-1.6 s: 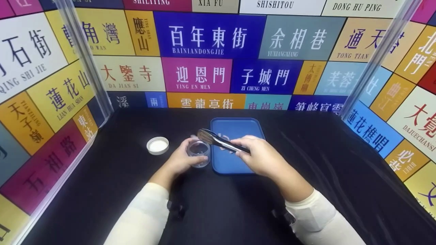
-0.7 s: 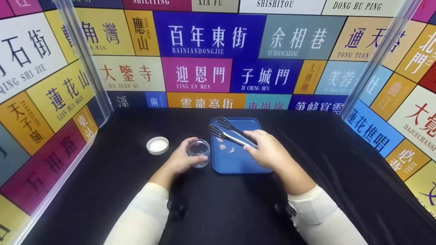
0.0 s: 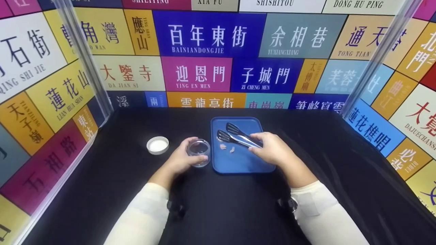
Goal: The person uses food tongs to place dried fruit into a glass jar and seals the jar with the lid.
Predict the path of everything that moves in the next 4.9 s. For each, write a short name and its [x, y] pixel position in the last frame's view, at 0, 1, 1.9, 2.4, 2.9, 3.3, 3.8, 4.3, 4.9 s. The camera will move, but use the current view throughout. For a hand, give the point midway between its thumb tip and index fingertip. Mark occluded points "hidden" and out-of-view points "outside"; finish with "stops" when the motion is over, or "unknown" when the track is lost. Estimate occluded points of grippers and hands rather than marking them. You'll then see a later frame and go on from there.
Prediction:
metal food tongs with black tips: [242, 138] [240, 146] [242, 147] [242, 138] [239, 137] [233, 140] [225, 143] stops
right hand: [254, 138] [253, 147] [253, 146] [253, 139] [250, 138] [244, 140] [236, 144] stops

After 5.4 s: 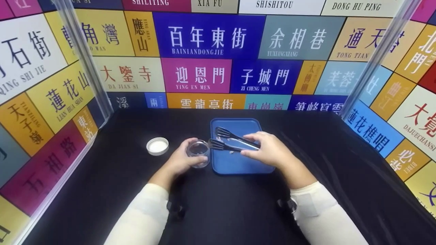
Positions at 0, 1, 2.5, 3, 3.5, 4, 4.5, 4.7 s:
metal food tongs with black tips: [238, 143] [250, 148] [250, 148] [248, 144] [242, 142] [236, 142] [228, 144] [226, 144]
right hand: [247, 142] [260, 147] [260, 148] [257, 145] [252, 142] [245, 142] [238, 144] [236, 144]

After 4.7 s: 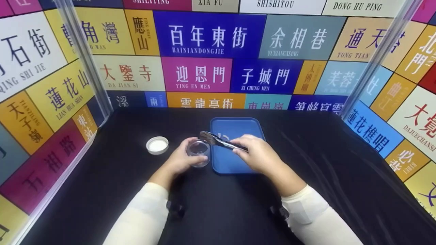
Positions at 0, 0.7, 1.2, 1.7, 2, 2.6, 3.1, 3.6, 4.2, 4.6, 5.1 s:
metal food tongs with black tips: [226, 144] [222, 145] [225, 141] [234, 134] [236, 132] [237, 132] [237, 137] [237, 139] stops
right hand: [236, 144] [232, 145] [234, 141] [243, 136] [244, 133] [246, 132] [246, 137] [246, 140] stops

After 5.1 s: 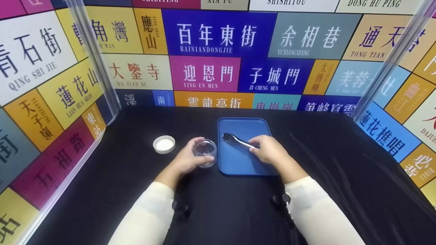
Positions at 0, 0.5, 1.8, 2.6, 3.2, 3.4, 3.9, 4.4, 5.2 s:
metal food tongs with black tips: [245, 142] [244, 137] [228, 142] [227, 141] [228, 139] [235, 135] [246, 134] [249, 138] [250, 141]
right hand: [254, 143] [254, 137] [238, 141] [236, 141] [239, 138] [243, 136] [254, 134] [259, 137] [260, 142]

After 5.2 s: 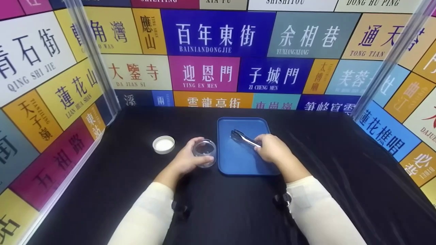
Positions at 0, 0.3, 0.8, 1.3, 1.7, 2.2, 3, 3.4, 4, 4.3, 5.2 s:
metal food tongs with black tips: [250, 141] [250, 141] [250, 141] [248, 136] [242, 136] [232, 139] [229, 142] [229, 139] [239, 131] [252, 126] [288, 127]
right hand: [260, 141] [259, 141] [259, 141] [256, 136] [250, 136] [242, 140] [239, 142] [239, 139] [248, 132] [260, 126] [294, 126]

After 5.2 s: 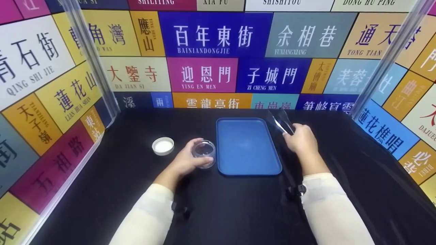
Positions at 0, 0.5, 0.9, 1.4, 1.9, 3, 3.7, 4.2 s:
metal food tongs with black tips: [287, 127] [298, 132] [302, 133] [301, 135] [297, 139] [299, 142] stops
left hand: [212, 146] [212, 146] [212, 146] [212, 146] [212, 146] [212, 146] [208, 138] [204, 135]
right hand: [293, 126] [305, 131] [309, 132] [308, 136] [301, 138] [255, 128] [217, 143] [212, 147]

